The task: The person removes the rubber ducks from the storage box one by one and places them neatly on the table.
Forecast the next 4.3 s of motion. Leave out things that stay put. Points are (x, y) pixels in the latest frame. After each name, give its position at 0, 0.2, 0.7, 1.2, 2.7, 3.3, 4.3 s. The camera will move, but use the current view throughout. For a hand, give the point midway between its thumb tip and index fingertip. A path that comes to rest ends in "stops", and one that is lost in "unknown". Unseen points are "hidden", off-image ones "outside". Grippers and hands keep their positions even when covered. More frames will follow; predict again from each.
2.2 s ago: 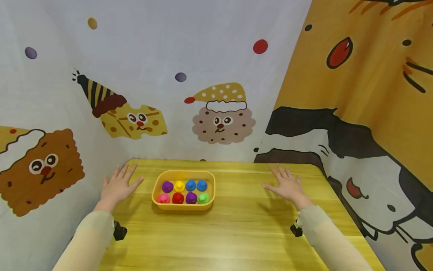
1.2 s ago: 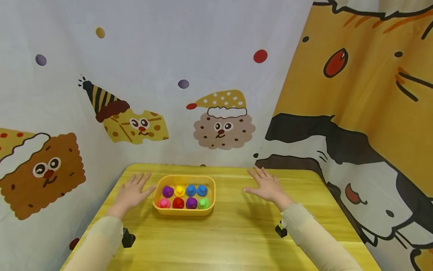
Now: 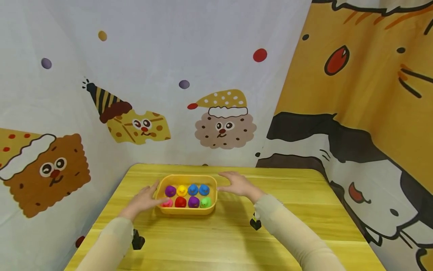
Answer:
right hand: (218, 181) (216, 181) (211, 184) (206, 191) (203, 203) (203, 203) (204, 199)

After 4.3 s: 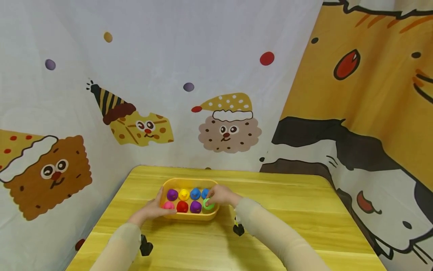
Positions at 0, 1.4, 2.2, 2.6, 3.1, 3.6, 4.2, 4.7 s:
green rubber duck: (208, 205) (213, 194) (219, 191) (223, 189) (227, 188) (231, 189) (234, 190) (235, 191)
right hand: (206, 204) (212, 193) (219, 190) (222, 189) (227, 188) (231, 189) (234, 191) (236, 192)

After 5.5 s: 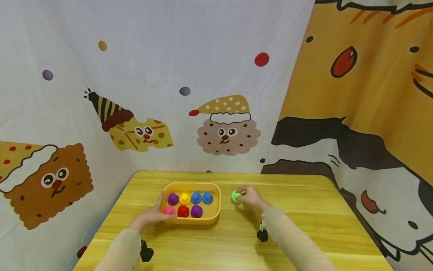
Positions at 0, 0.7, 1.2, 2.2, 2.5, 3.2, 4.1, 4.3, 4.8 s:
right hand: (237, 197) (238, 199) (237, 198) (232, 186) (225, 186) (213, 190) (206, 195) stops

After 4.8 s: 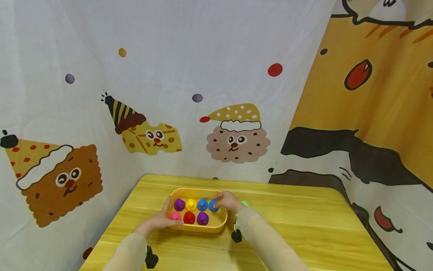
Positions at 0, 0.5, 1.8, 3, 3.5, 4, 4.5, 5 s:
blue rubber duck: (214, 205) (214, 205) (216, 198) (225, 194) (234, 193) (243, 193) (250, 196) (256, 198)
right hand: (214, 205) (214, 206) (216, 197) (226, 194) (235, 192) (244, 193) (251, 196) (258, 198)

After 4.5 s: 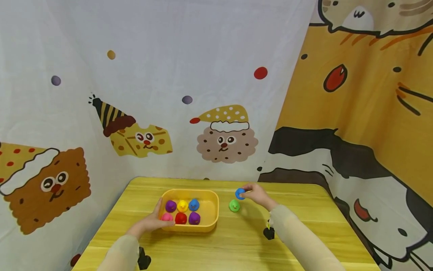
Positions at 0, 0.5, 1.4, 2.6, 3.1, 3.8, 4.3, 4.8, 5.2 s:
blue rubber duck: (240, 194) (246, 196) (252, 202) (250, 206) stops
right hand: (241, 194) (248, 196) (252, 202) (251, 206) (251, 206) (251, 206) (241, 197) (224, 195) (210, 198)

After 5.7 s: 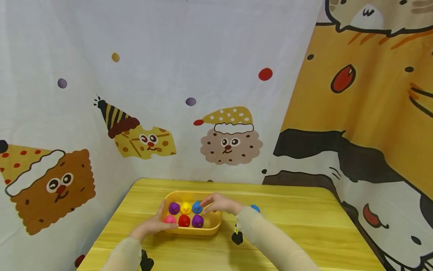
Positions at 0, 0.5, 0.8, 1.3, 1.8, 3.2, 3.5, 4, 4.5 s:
purple rubber duck: (198, 221) (198, 221) (198, 221) (197, 221) (196, 221) (198, 211) (198, 208) (202, 206) (213, 197)
right hand: (202, 211) (198, 215) (197, 218) (197, 221) (198, 223) (199, 212) (199, 210) (203, 207) (214, 198)

